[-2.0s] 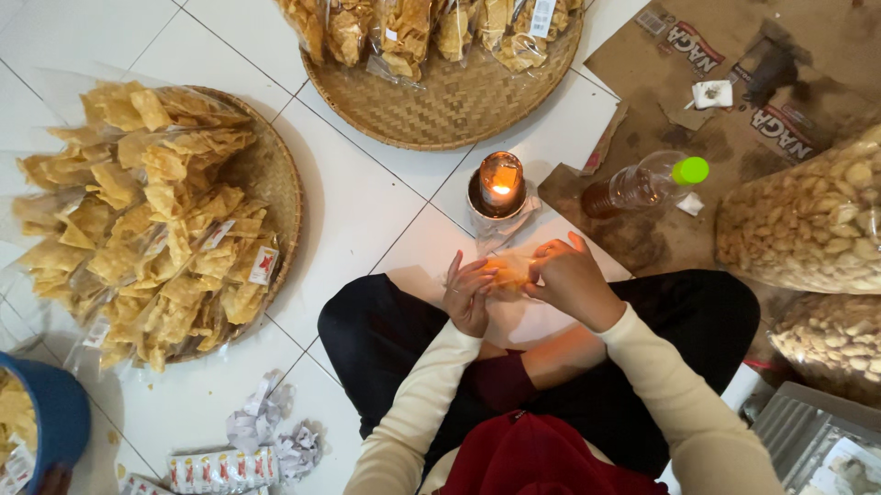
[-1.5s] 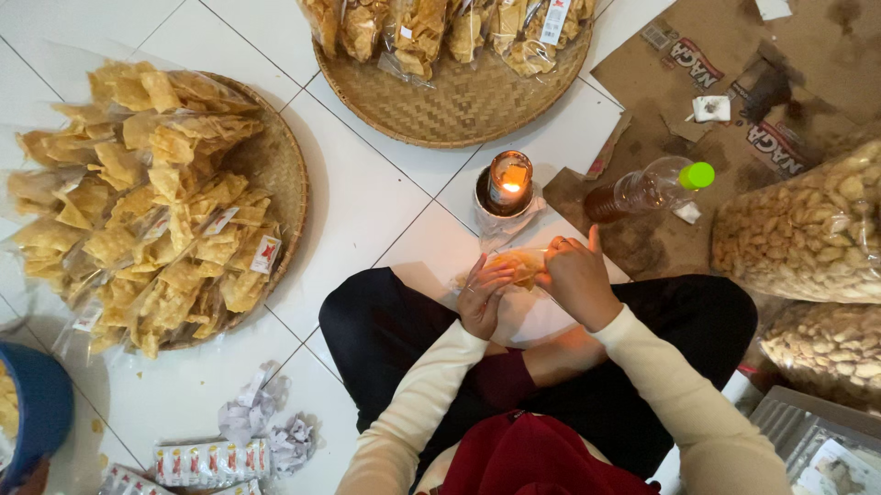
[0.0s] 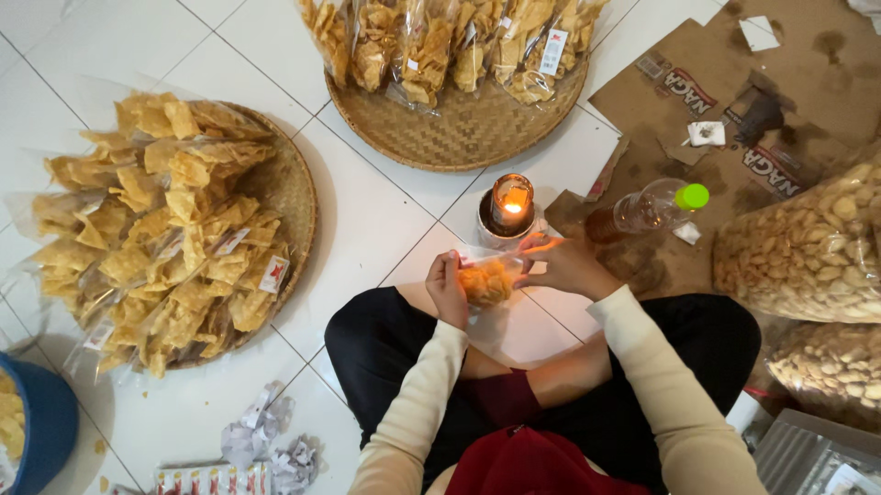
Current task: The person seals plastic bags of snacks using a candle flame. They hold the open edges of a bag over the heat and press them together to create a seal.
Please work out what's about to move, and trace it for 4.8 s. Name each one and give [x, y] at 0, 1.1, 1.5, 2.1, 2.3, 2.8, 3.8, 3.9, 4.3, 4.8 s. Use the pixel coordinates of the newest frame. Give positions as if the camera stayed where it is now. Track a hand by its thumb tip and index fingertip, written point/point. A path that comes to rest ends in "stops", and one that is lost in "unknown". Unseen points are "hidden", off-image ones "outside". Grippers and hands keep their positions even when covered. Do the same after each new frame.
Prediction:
clear plastic bag of yellow chips: [487, 282] [519, 272] [541, 277] [519, 276] [523, 273] [525, 274] [522, 278] [521, 278] [510, 257] [512, 249]
left hand: [453, 255]/[461, 259] [479, 252]/[486, 253] [489, 257]/[496, 254] [471, 253]/[479, 257] [473, 254]/[481, 261] [509, 247]/[503, 233] [515, 250]/[509, 243] [513, 248]/[508, 242] [503, 224]/[497, 222] [501, 218]/[497, 217]
right hand: [518, 279]/[530, 273] [554, 230]/[540, 237] [558, 230]/[549, 231] [550, 244]/[546, 239] [555, 240]/[548, 238] [552, 241]/[545, 237] [527, 245]/[528, 240] [526, 243]/[527, 238] [526, 224]/[528, 221] [528, 219]/[530, 216]

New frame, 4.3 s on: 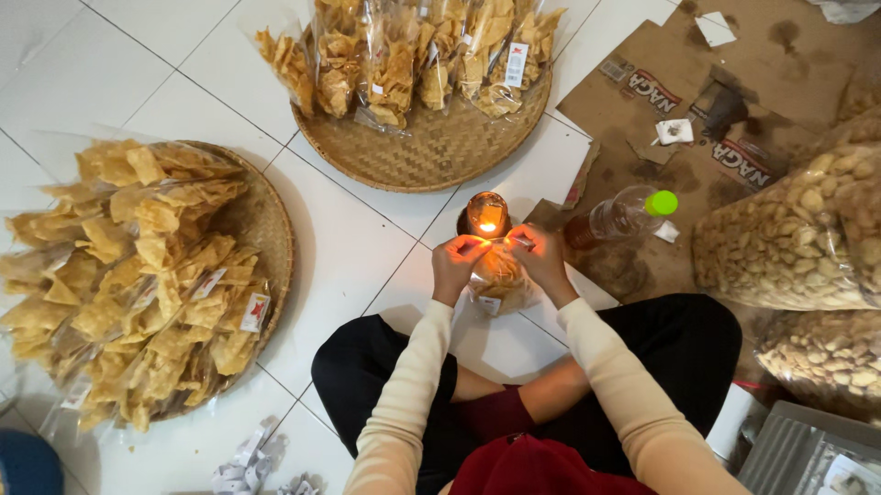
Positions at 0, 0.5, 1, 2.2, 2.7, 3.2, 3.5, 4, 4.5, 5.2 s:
left hand: [487, 246]/[481, 244] [485, 240]/[481, 238] [482, 243]/[481, 239] [470, 244]/[469, 244] [465, 245]/[465, 246] [459, 246]/[460, 247] [457, 247]/[459, 247] [454, 247]/[456, 248] [490, 264]/[486, 261] [487, 256]/[484, 253]

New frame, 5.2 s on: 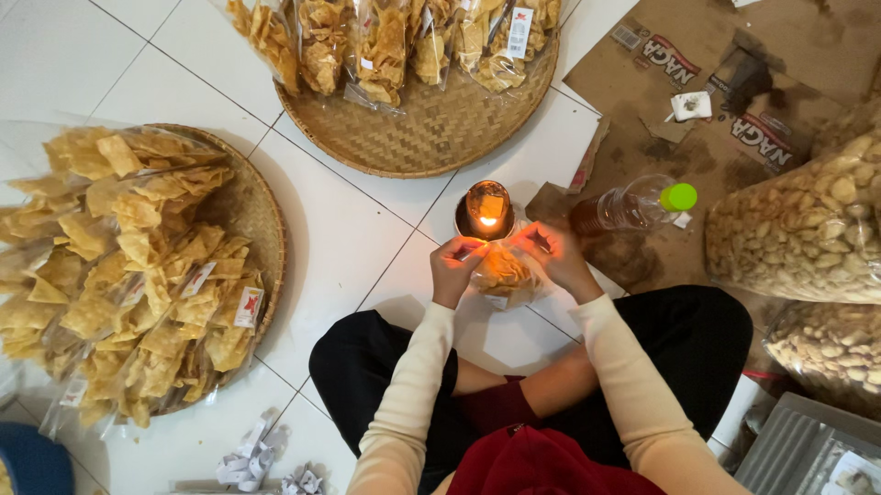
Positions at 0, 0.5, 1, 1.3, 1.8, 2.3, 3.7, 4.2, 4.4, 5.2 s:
clear plastic bag of yellow chips: [504, 272] [515, 267] [515, 268] [516, 267] [518, 264] [521, 261] [529, 261] [529, 289] [528, 329] hidden
left hand: [485, 249]/[481, 246] [485, 236]/[480, 235] [485, 234]/[480, 233] [488, 234]/[484, 234] [488, 235]/[484, 234] [490, 237]/[486, 235] [503, 243]/[503, 241] [502, 265]/[502, 264] [498, 284]/[498, 282] [435, 244]/[436, 242]
right hand: [521, 241]/[519, 242] [530, 222]/[527, 225] [538, 220]/[536, 221] [544, 219]/[543, 222] [553, 221]/[550, 225] [561, 221]/[559, 226] [545, 241]/[554, 229] [559, 277]/[563, 274] [564, 343]/[574, 338] outside

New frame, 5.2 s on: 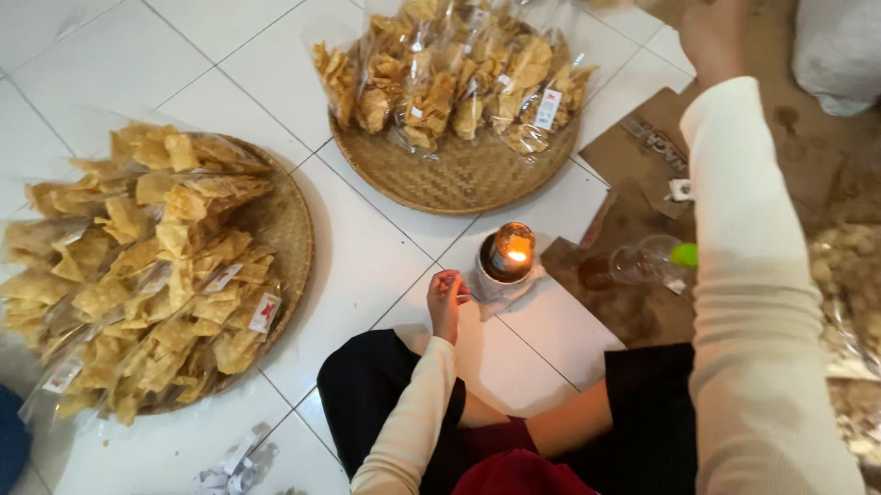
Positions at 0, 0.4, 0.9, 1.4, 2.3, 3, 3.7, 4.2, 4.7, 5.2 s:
clear plastic bag of yellow chips: [545, 111] [545, 111] [550, 107] [584, 40] [621, 331] [659, 360] [546, 310] [568, 318] [557, 333] [572, 310]
left hand: [456, 277]/[457, 275] [455, 268]/[454, 266] [450, 268]/[450, 269] [451, 269]/[452, 269] [524, 311]/[558, 296] [569, 343]/[599, 335] [583, 370]/[547, 303] [588, 390]/[554, 290] [577, 374]/[553, 291] [586, 357]/[529, 295]
right hand: [681, 2]/outside [575, 83]/[597, 55] [573, 80]/[584, 69] [624, 22]/[611, 18] [643, 309]/[649, 296] [689, 342]/[668, 301] [581, 355]/[589, 290] [574, 384]/[579, 291] [570, 371]/[578, 302] [571, 358]/[590, 295]

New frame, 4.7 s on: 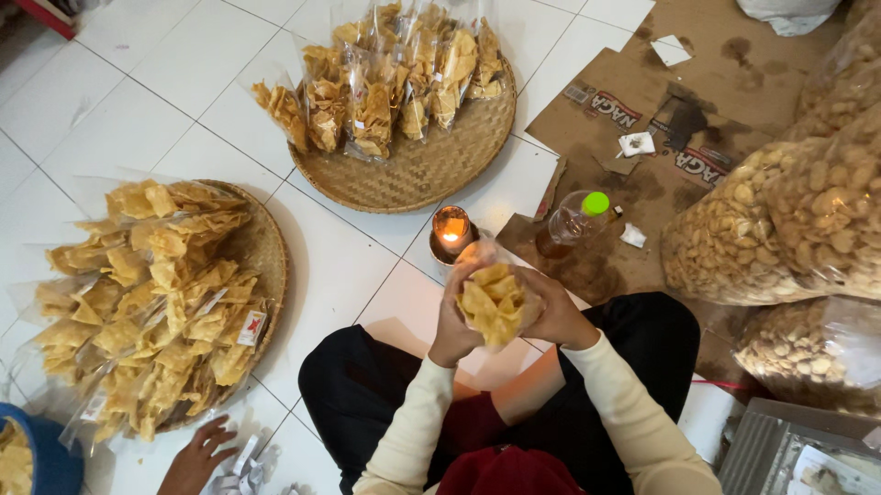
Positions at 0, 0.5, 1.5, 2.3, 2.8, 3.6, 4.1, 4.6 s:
clear plastic bag of yellow chips: [493, 302] [499, 277] [461, 299] [477, 327] [477, 290] [489, 317] [509, 310] [501, 312]
left hand: [505, 333]/[481, 263] [499, 311]/[450, 268] [435, 274]/[460, 249] [428, 281]/[458, 256] [479, 335]/[461, 298] [497, 342]/[455, 281] [507, 340]/[498, 291] [504, 333]/[481, 280]
right hand: [501, 332]/[502, 269] [501, 320]/[516, 262] [491, 310]/[489, 278] [490, 340]/[491, 294] [488, 350]/[488, 276] [498, 345]/[484, 288] [511, 330]/[507, 295] [510, 345]/[495, 286]

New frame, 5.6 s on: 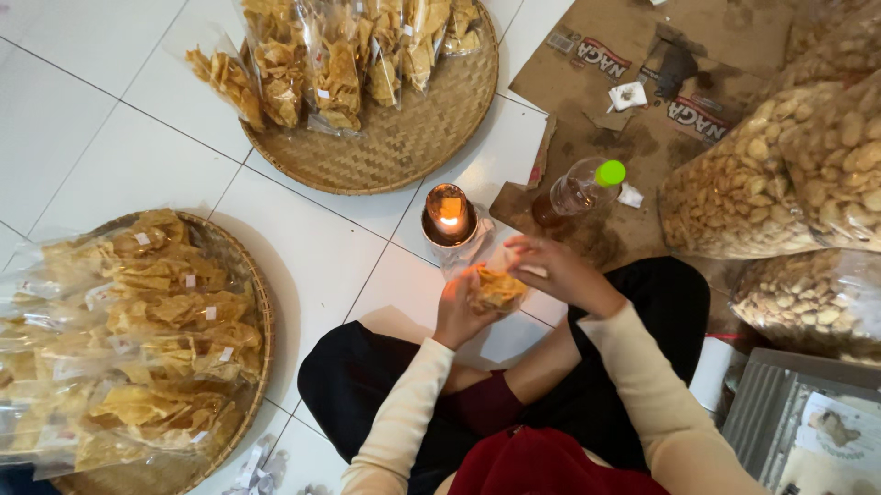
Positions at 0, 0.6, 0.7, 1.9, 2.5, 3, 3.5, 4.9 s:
clear plastic bag of yellow chips: [497, 286] [499, 288] [498, 289] [486, 319] [471, 293] [468, 296] [476, 296] [462, 294]
left hand: [503, 308]/[482, 265] [501, 313]/[486, 268] [501, 315]/[489, 269] [489, 296]/[480, 273] [434, 272]/[457, 275] [429, 270]/[453, 272] [433, 271]/[449, 276] [433, 276]/[437, 284]
right hand: [518, 277]/[516, 269] [523, 285]/[533, 277] [524, 287]/[530, 280] [502, 283]/[517, 277] [494, 278]/[484, 231] [484, 272]/[468, 262] [503, 251]/[486, 266] [490, 258]/[488, 255]

